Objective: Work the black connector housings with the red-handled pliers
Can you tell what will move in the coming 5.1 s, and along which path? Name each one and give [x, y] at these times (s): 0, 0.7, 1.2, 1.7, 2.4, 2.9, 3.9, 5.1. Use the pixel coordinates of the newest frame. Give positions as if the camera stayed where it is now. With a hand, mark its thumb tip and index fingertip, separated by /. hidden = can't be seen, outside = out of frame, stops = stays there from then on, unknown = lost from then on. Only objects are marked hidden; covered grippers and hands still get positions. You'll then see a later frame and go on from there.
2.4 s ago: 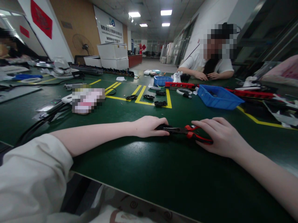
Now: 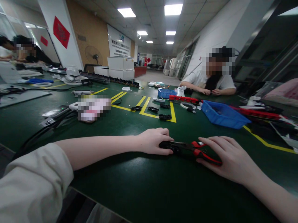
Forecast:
right hand: [200, 155]/[198, 140] [203, 156]/[199, 142] [202, 156]/[197, 142] [201, 156]/[198, 142] [202, 156]/[197, 144] [203, 156]/[197, 137] [203, 156]/[199, 145] [204, 157]/[200, 148]

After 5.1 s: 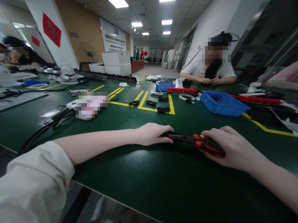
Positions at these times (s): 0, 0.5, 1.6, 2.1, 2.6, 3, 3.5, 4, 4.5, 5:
red-handled needle-nose pliers: [196, 141] [195, 138] [195, 134] [197, 135] [197, 138] [196, 138] [193, 139] stops
left hand: [172, 142]/[172, 134] [171, 143]/[170, 134] [173, 136]/[157, 135] [169, 154]/[181, 133] [171, 153]/[172, 134] [172, 152]/[170, 135] [171, 153]/[172, 135] [171, 153]/[172, 135] [171, 152]/[174, 134] [172, 151]/[175, 135]
right hand: [203, 146]/[198, 137] [204, 141]/[198, 125] [200, 138]/[203, 124] [203, 140]/[203, 124] [203, 143]/[199, 125] [200, 144]/[197, 129] [198, 145]/[192, 131] [197, 143]/[196, 130] [198, 144]/[193, 132] [198, 144]/[192, 126]

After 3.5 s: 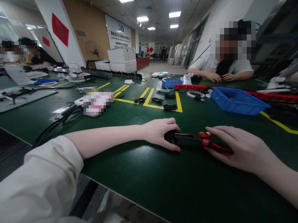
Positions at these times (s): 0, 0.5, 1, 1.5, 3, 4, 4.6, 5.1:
right hand: [209, 145]/[202, 130] [208, 143]/[207, 129] [208, 144]/[203, 131] [208, 144]/[203, 125] [210, 140]/[209, 129] stops

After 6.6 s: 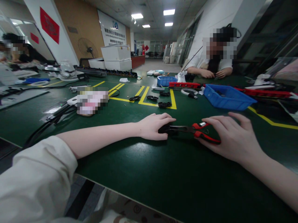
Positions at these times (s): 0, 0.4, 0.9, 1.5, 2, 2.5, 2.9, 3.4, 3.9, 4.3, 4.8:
left hand: [166, 135]/[176, 120] [170, 135]/[172, 128] [172, 138]/[173, 129] [174, 137]/[175, 128] [174, 137]/[167, 129] [173, 137]/[169, 130] stops
right hand: [199, 134]/[203, 121] [197, 136]/[202, 122] [197, 138]/[200, 125] [200, 137]/[199, 128] [199, 137]/[198, 125] [199, 138]/[197, 126] [199, 139]/[198, 130] [199, 140]/[198, 131] [200, 140]/[198, 131] [199, 141]/[195, 131] [200, 137]/[200, 126]

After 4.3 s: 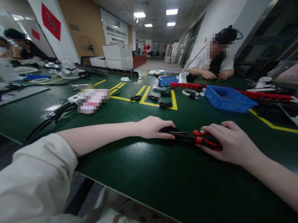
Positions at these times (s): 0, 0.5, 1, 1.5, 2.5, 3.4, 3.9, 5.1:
red-handled needle-nose pliers: [196, 136] [196, 135] [199, 131] [203, 128] [201, 129] [201, 126] [214, 132] [194, 138]
black connector housing: [169, 131] [168, 131] [169, 131] [171, 136] [171, 134] [170, 139] [170, 137] [169, 137]
left hand: [174, 138]/[173, 131] [175, 138]/[172, 131] [175, 138]/[172, 132] [174, 141]/[176, 133] [170, 136]/[172, 130] [173, 151]/[172, 138] [173, 151]/[177, 133] [172, 151]/[182, 131]
right hand: [200, 143]/[195, 132] [201, 138]/[201, 127] [204, 135]/[204, 119] [211, 132]/[211, 129] [203, 136]/[202, 124] [204, 132]/[207, 120] [217, 138]/[220, 119] [198, 143]/[197, 132]

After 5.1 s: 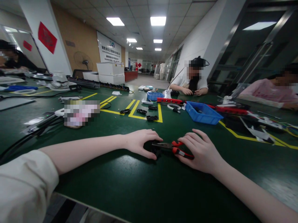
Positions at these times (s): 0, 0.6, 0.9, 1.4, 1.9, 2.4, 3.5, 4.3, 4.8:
left hand: [155, 161]/[164, 142] [156, 161]/[159, 143] [156, 163]/[158, 145] [156, 162]/[160, 143] [157, 160]/[159, 144] [157, 162]/[160, 143] [156, 163]/[157, 144] [156, 161]/[158, 144] [155, 163]/[159, 141]

